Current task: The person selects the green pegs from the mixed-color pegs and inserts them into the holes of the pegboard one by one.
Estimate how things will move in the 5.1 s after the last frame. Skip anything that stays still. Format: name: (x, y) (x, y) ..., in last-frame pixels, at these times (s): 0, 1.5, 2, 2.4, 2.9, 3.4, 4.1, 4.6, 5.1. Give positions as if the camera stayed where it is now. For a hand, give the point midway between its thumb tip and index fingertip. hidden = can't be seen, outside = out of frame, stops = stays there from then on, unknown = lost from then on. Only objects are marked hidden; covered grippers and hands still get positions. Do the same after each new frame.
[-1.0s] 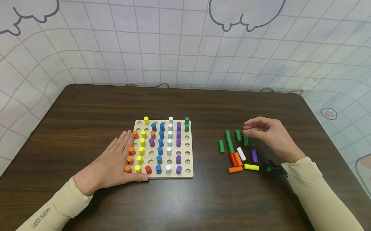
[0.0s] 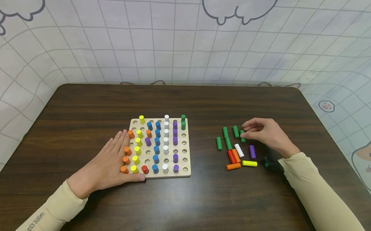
green cylindrical peg: (243, 136) (248, 138) (248, 138) (250, 136) (248, 132) (243, 126) (227, 124) (217, 124) (203, 123)
right hand: (239, 131) (243, 135) (244, 138) (245, 134) (244, 129) (238, 124) (223, 121) (213, 121) (200, 121)

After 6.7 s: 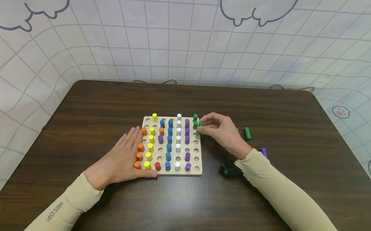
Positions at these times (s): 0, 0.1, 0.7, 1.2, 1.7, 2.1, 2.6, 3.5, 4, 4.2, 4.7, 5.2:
right hand: (198, 126) (198, 126) (197, 128) (196, 130) (196, 131) (198, 129) (206, 121) (228, 117) (234, 118) (237, 120) (244, 126) (245, 130)

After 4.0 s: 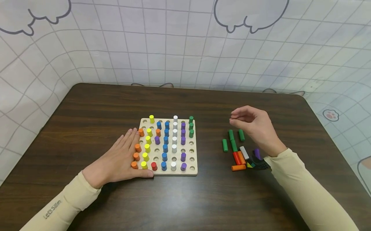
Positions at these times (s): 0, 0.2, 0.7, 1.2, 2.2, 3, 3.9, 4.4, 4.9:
green cylindrical peg: (241, 135) (241, 135) (241, 135) (241, 135) (240, 134) (242, 138) (242, 133) (237, 133) (230, 133)
right hand: (228, 119) (231, 121) (237, 127) (239, 131) (237, 131) (238, 137) (238, 131) (233, 130) (227, 131)

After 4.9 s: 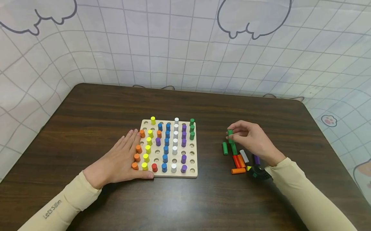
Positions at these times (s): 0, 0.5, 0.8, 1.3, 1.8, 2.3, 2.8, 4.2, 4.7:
green cylindrical peg: (230, 136) (221, 135) (216, 134) (210, 133) (203, 134) (198, 137) (196, 138) (194, 140) (193, 141)
right hand: (228, 134) (218, 132) (213, 131) (208, 130) (202, 130) (198, 132) (196, 134) (194, 138) (193, 138)

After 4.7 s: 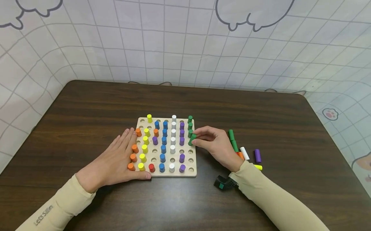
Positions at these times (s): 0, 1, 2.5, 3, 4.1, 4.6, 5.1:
right hand: (192, 136) (191, 138) (220, 119) (227, 121) (228, 132) stops

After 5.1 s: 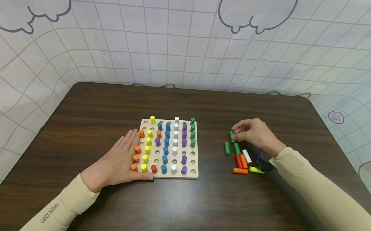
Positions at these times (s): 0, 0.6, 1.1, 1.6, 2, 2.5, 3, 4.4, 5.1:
green cylindrical peg: (232, 137) (231, 135) (230, 134) (228, 134) (229, 135) (229, 134) (226, 136) (209, 141) (203, 141)
right hand: (230, 134) (228, 133) (226, 133) (224, 133) (226, 134) (226, 133) (223, 133) (208, 137) (202, 138)

